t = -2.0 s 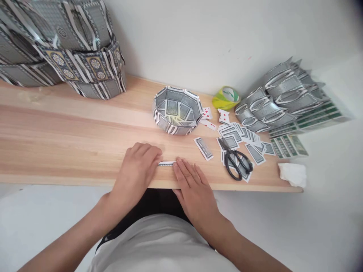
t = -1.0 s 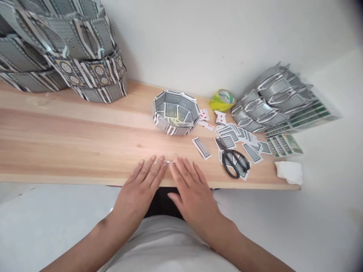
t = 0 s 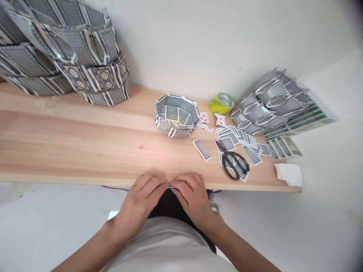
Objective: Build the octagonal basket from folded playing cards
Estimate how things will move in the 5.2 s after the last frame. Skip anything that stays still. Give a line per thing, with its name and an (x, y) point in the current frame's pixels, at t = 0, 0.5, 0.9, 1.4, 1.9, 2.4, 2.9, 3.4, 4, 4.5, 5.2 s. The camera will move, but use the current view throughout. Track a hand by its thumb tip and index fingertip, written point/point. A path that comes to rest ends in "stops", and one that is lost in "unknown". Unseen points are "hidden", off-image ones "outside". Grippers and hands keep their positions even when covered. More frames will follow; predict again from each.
folded playing card strip: (170, 187) (175, 166) (173, 173) (174, 174) (176, 172) (175, 174) (177, 175) (178, 174) stops
left hand: (162, 190)/(173, 186) (170, 175)/(171, 180) (176, 170)/(176, 181) (176, 172)/(176, 182) (177, 168)/(177, 179) (179, 171)/(176, 181) (178, 176)/(179, 185) (180, 173)/(179, 183) (180, 169)/(178, 180) (180, 173)/(177, 183) (181, 171)/(180, 180)
right hand: (174, 187)/(170, 184) (189, 174)/(182, 173) (184, 180)/(174, 180) (180, 173)/(182, 180) (181, 177)/(178, 179) (183, 180)/(178, 182) (181, 174)/(188, 183) (182, 173)/(189, 182) (184, 180)/(180, 178) (183, 177)/(184, 183) (184, 170)/(186, 178)

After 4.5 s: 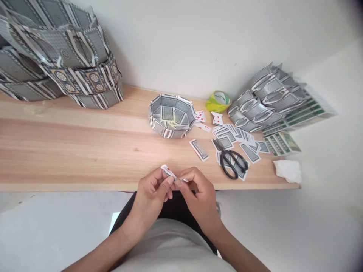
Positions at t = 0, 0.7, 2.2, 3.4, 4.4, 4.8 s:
folded playing card strip: (174, 177) (174, 174) (175, 174) (181, 180) (180, 192) (182, 188)
right hand: (179, 180)/(180, 186) (180, 173)/(182, 181) (179, 174)/(184, 183) (181, 176)/(180, 177) (184, 186)/(177, 190) (193, 181)/(182, 184)

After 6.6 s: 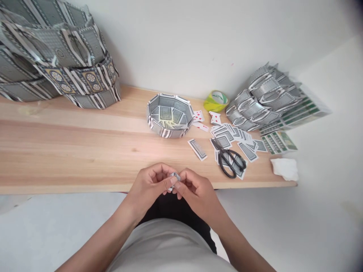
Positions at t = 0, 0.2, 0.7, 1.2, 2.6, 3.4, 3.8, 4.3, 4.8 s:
folded playing card strip: (175, 178) (174, 178) (173, 180) (176, 185) (180, 173) (188, 153) (197, 128) (200, 110) (199, 112)
small octagonal card basket: (170, 116) (170, 116) (170, 116) (170, 116) (170, 116) (170, 116) (170, 116) (170, 115) (175, 124)
left hand: (179, 178)/(176, 178) (178, 176)/(176, 178) (172, 183)/(175, 178) (179, 183)/(178, 182) (174, 179)/(180, 176) (179, 159)/(189, 158) (186, 132)/(193, 134) (148, 99)/(151, 94) (161, 110)/(153, 124)
right hand: (176, 182)/(178, 190) (179, 183)/(178, 187) (178, 179)/(178, 184) (182, 178)/(184, 190) (184, 170)/(189, 183) (186, 157)/(186, 157) (203, 126)/(199, 128) (204, 113)/(203, 115) (203, 112)/(200, 114)

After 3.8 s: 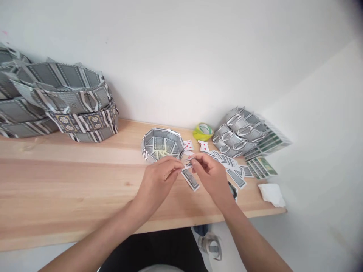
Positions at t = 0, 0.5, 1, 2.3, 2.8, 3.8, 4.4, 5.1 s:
folded playing card strip: (188, 162) (190, 143) (189, 144) hidden hidden hidden hidden hidden
small octagonal card basket: (163, 146) (164, 147) (169, 155) (173, 158) stops
left hand: (179, 168)/(184, 169) (145, 136)/(148, 131) (157, 145)/(149, 157) (159, 150)/(151, 162) stops
right hand: (193, 160)/(190, 161) (193, 146)/(193, 147) (193, 145)/(191, 146) (192, 141)/(190, 143) (191, 144)/(191, 144) (186, 142)/(188, 142) (188, 142)/(192, 146) (197, 149)/(198, 154)

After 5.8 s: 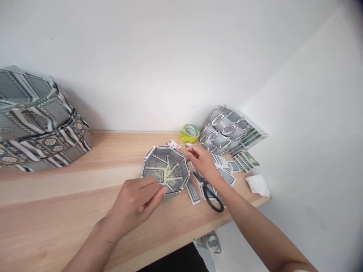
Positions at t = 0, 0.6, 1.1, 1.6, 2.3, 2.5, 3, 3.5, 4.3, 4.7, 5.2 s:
playing card strip with patterned back: (193, 193) (193, 193) (193, 193) (193, 193) (193, 193) (193, 193) (184, 181) (171, 180) (171, 194) (169, 198) (168, 199)
small octagonal card basket: (166, 172) (166, 172) (166, 174) (162, 175) (157, 173) (154, 172) (135, 166) (126, 162) stops
left hand: (161, 189)/(156, 199) (148, 170)/(151, 168) (148, 169)/(148, 171) (144, 168)/(144, 168) (136, 165)/(134, 169) (135, 167)/(133, 158) (114, 164)/(110, 154) (162, 182)/(164, 172) (174, 199)/(175, 201) (173, 204)/(176, 206) (175, 206)/(175, 213)
right hand: (185, 152)/(186, 156) (185, 154)/(185, 157) (183, 161)/(176, 150) (171, 159)/(167, 143) (184, 149)/(181, 148) (188, 157)/(186, 153) (192, 190)/(186, 178) (187, 185)/(180, 185) (181, 200)/(178, 197) (182, 204)/(177, 202) (181, 205)/(177, 204)

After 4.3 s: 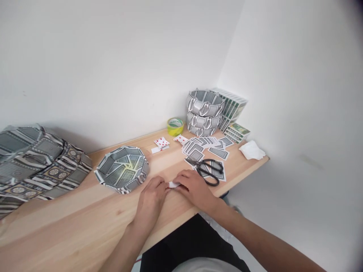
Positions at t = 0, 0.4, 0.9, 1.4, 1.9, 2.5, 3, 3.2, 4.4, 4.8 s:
playing card strip with patterned back: (173, 185) (173, 189) (172, 190) (173, 188) (172, 188) (168, 176) (146, 145) (145, 145) (151, 149) (151, 148)
left hand: (168, 187)/(171, 189) (168, 191)/(173, 192) (169, 192)/(171, 198) (165, 188)/(168, 193) (165, 187)/(169, 187) (169, 175)/(169, 173) (146, 146)/(149, 148) (143, 149)/(146, 153) (147, 154)/(148, 160) (146, 153)/(148, 158)
right hand: (176, 186)/(173, 185) (176, 189)/(173, 189) (176, 191)/(174, 191) (177, 185)/(175, 190) (177, 184)/(177, 188) (176, 171)/(175, 176) (152, 147)/(149, 145) (149, 150)/(148, 145) (152, 154)/(156, 154) (154, 149)/(157, 153)

